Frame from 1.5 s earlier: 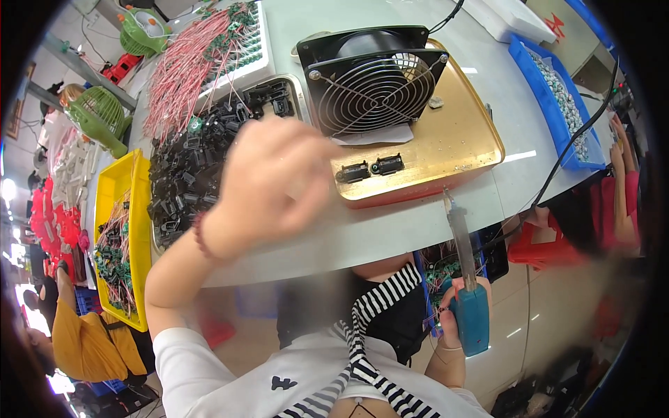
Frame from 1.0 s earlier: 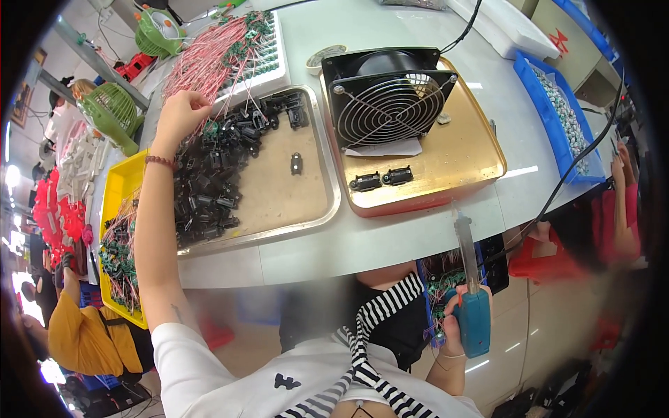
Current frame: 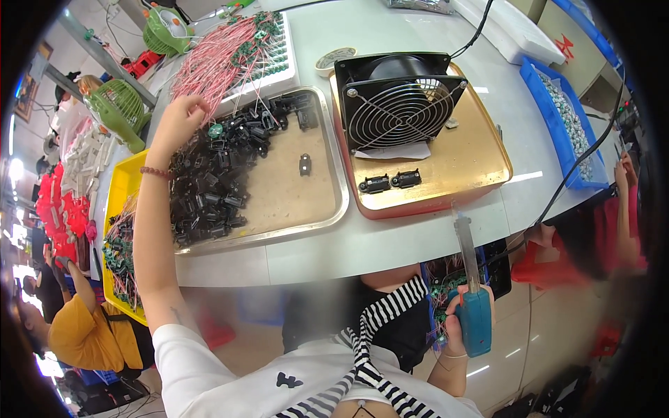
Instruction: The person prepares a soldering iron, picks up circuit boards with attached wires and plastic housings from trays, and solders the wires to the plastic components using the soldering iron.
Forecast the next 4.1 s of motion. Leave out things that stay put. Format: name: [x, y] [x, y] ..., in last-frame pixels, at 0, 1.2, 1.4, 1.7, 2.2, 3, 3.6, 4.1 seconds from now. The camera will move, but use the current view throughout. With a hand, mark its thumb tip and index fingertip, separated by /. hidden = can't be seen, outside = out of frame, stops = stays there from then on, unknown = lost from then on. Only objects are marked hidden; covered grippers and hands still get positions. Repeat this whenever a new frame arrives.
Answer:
teal soldering gun: [475, 306] [476, 304] [475, 304] [476, 306] [479, 307] [474, 307] [474, 304] [458, 305]
green circuit board with red and white wires: [215, 131] [141, 71] [100, 92] [129, 89] [327, 164] [325, 160] [324, 157] [327, 172]
left hand: [204, 117]/[209, 113] [136, 75]/[140, 73] [100, 94]/[102, 92] [116, 105]/[129, 80] [325, 173]/[331, 164] [329, 156]/[324, 149] [344, 173]/[329, 172] [359, 181]/[356, 180]
right hand: [448, 314]/[458, 298] [449, 312]/[457, 299] [449, 313]/[457, 298] [449, 311]/[458, 294] [453, 314]/[460, 296] [446, 314]/[455, 298] [446, 313]/[456, 294] [421, 315]/[441, 293]

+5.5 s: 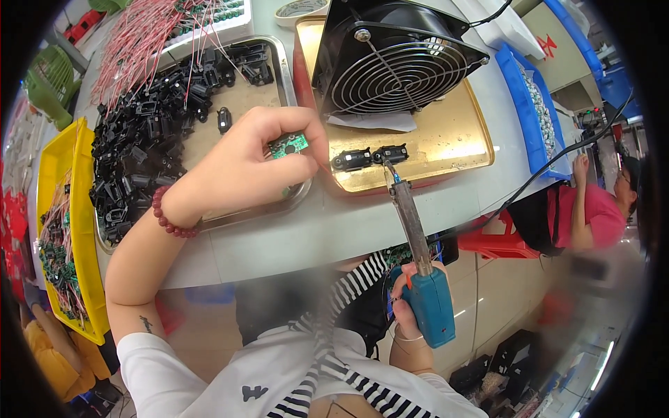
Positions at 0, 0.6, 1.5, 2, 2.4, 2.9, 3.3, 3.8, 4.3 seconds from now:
teal soldering gun: [426, 288] [431, 286] [428, 286] [434, 287] [437, 286] [440, 284] stops
green circuit board with red and white wires: [289, 145] [294, 151] [309, 149] stops
left hand: [310, 162]/[313, 163] [333, 148]/[309, 161] [339, 144]/[320, 147] stops
right hand: [390, 300]/[407, 275] [391, 298]/[404, 274] [386, 294]/[398, 278] [394, 279]/[398, 283] [391, 287]/[399, 284] [398, 285]/[404, 274] [393, 298]/[407, 268] [395, 311]/[412, 266] [399, 306]/[413, 263]

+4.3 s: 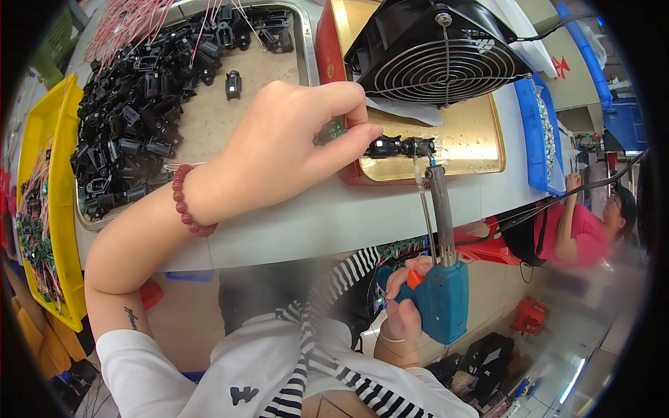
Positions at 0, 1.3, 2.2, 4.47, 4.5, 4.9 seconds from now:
teal soldering gun: [445, 283] [434, 285] [431, 283] [447, 284] stops
green circuit board with red and white wires: [332, 131] hidden hidden hidden hidden [318, 107]
left hand: [370, 132]/[347, 131] [338, 128]/[347, 123] [337, 129]/[345, 130] [340, 134]/[348, 132] [339, 134]/[348, 131] [326, 122]/[306, 95]
right hand: [402, 303]/[415, 259] [390, 301]/[403, 269] [386, 291]/[396, 276] [402, 303]/[418, 259] [400, 304]/[419, 258] [403, 305]/[423, 256]

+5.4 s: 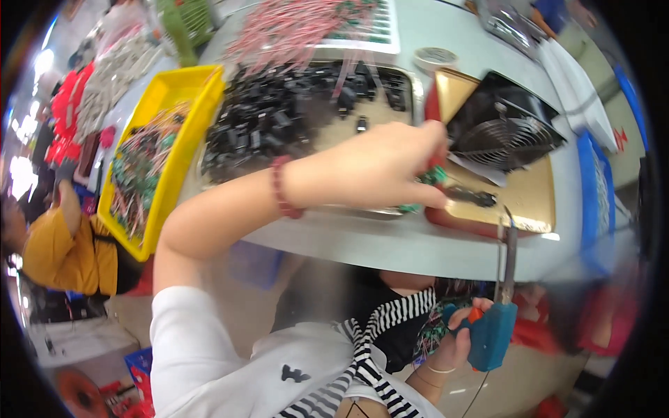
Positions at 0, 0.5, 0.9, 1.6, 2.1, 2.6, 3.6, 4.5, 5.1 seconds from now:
teal soldering gun: [497, 322] [493, 326] [493, 316] [489, 318] [477, 334] [480, 329] [479, 323] [477, 327] [476, 327]
green circuit board with red and white wires: [433, 176] [443, 144] [190, 33] [169, 130] hidden hidden hidden hidden hidden
black plastic housing: [459, 193] [470, 164] [194, 20] [170, 120] hidden hidden hidden hidden hidden
left hand: [439, 201]/[433, 163] [442, 160]/[417, 141] [169, 27]/[172, 31] [155, 127]/[148, 125] [350, 141]/[355, 124] [355, 90]/[354, 83] [308, 26]/[309, 25] [381, 172]/[387, 172] [376, 171]/[377, 157]
right hand: [464, 333]/[486, 299] [459, 336]/[481, 304] [464, 326]/[486, 294] [460, 328]/[482, 295] [450, 342]/[464, 312] [453, 336]/[468, 311] [455, 330]/[464, 308] [455, 332]/[458, 316] [453, 331]/[457, 318]

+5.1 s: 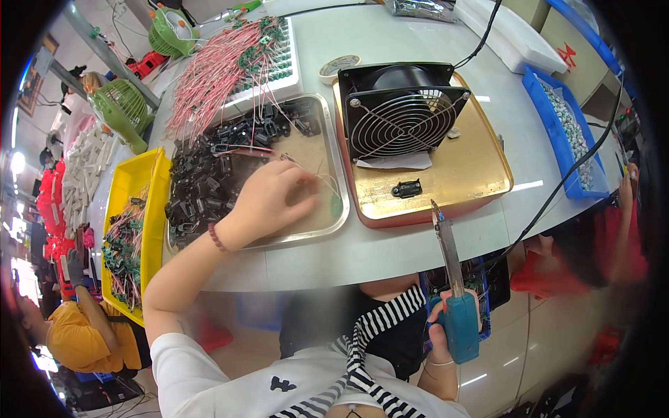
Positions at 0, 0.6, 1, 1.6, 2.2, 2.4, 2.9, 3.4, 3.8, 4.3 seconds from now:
teal soldering gun: [460, 311] [462, 313] [469, 315] [471, 314] [473, 316] [473, 316] [473, 318] [472, 318] [466, 315] [466, 308]
green circuit board with red and white wires: [332, 202] [313, 183] [366, 177] [372, 187] [373, 198] [368, 206] [363, 200] [370, 190] [380, 186] [387, 183]
left hand: [310, 197]/[307, 184] [314, 188]/[315, 182] [376, 186]/[368, 184] [398, 194]/[406, 175] [373, 202]/[388, 202] [371, 212]/[382, 211] [370, 202]/[373, 197] [389, 193]/[380, 194] [394, 185]/[392, 179] [398, 183]/[397, 178]
right hand: [433, 324]/[439, 308] [435, 324]/[440, 309] [438, 325]/[445, 308] [438, 326]/[449, 296] [439, 327]/[454, 298] [439, 327]/[454, 298] [438, 328]/[452, 300] [436, 328]/[453, 300] [431, 324]/[448, 297] [429, 319]/[443, 294]

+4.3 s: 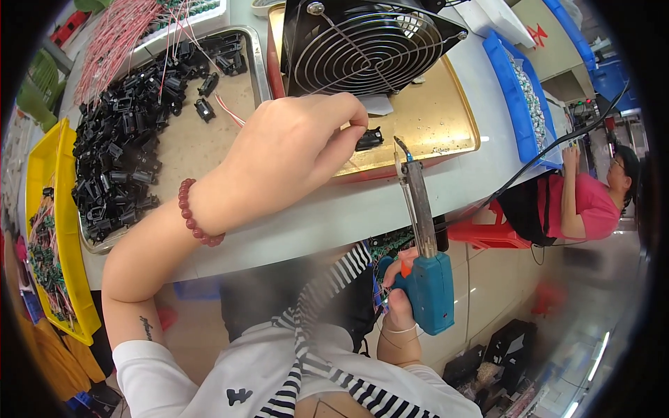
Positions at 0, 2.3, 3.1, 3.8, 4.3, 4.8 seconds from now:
teal soldering gun: [430, 275] [437, 265] [443, 269] [457, 262] [457, 265] [446, 271]
green circuit board with red and white wires: [337, 132] [238, 121] [237, 121] [234, 118] [337, 131] [220, 106]
left hand: [351, 132]/[350, 125] [353, 131]/[353, 127] [355, 130]/[353, 127] [361, 138]/[359, 128] [336, 163]/[334, 147] [327, 137]/[325, 136]
right hand: [390, 289]/[401, 259] [396, 287]/[406, 252] [401, 294]/[414, 249] [426, 295]/[426, 251] [422, 301]/[429, 251] [410, 297]/[420, 254]

